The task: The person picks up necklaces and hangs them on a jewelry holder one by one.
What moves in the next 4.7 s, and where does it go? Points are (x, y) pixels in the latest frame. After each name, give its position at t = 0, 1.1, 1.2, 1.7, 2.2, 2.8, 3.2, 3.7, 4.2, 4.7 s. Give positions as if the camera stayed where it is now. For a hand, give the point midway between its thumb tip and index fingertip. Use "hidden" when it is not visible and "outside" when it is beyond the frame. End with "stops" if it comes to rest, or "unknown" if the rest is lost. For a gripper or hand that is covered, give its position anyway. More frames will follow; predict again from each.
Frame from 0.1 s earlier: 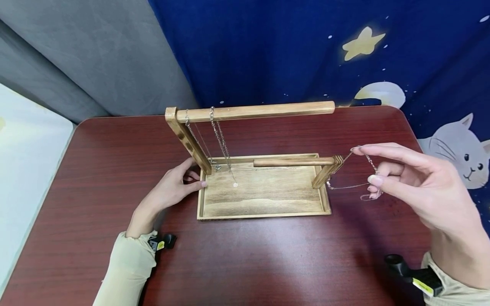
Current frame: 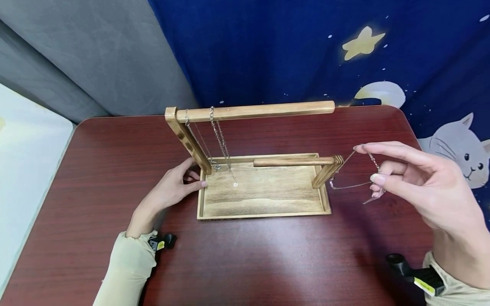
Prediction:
silver link necklace with small pendant: (356, 173) (354, 151) (352, 145) (342, 135) (334, 129) (314, 131) (299, 131) (288, 132) (268, 130) (245, 134)
right hand: (369, 166) (364, 138) (363, 132) (350, 116) (341, 108) (320, 107) (302, 110) (285, 114) (261, 115) (240, 120)

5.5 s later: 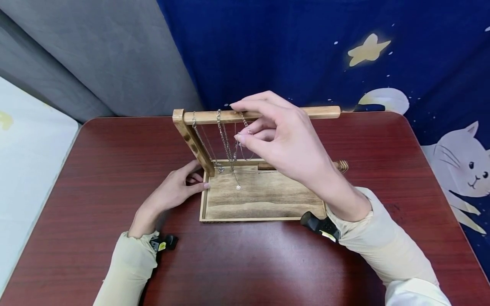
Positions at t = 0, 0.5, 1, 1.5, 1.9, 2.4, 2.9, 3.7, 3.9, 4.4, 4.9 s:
right hand: (230, 124) (228, 125) (230, 131) (238, 130) (243, 132) (252, 144) (262, 150) (283, 154) (286, 154) (292, 163) (296, 173)

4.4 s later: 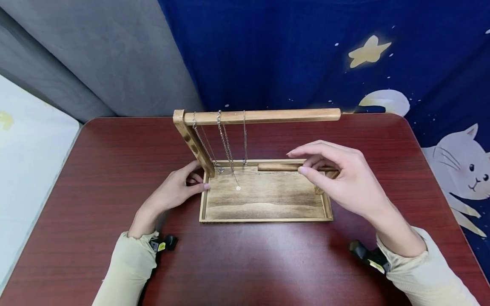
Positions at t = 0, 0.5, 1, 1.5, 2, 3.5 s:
right hand: (292, 164) (296, 174) (296, 181) (291, 189) (287, 190) (275, 180)

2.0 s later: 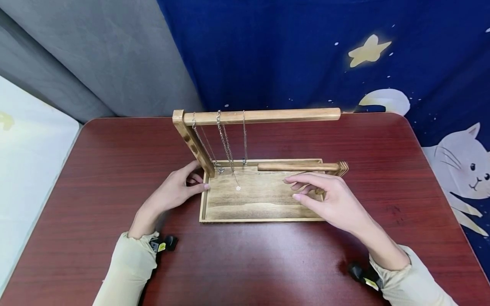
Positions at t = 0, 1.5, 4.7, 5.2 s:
right hand: (287, 190) (275, 180) unknown

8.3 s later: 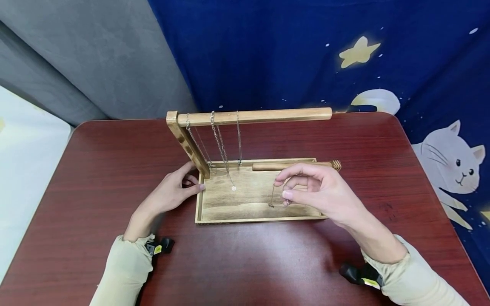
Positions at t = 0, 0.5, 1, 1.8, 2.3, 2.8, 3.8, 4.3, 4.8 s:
thin silver necklace with crystal pendant: (279, 196) (294, 197) (312, 195) (347, 180) (356, 167) (357, 151) (338, 131) (328, 126) hidden
right hand: (276, 187) (291, 185) (313, 181) (354, 166) (367, 152) (370, 133) (347, 109) (334, 104) unknown

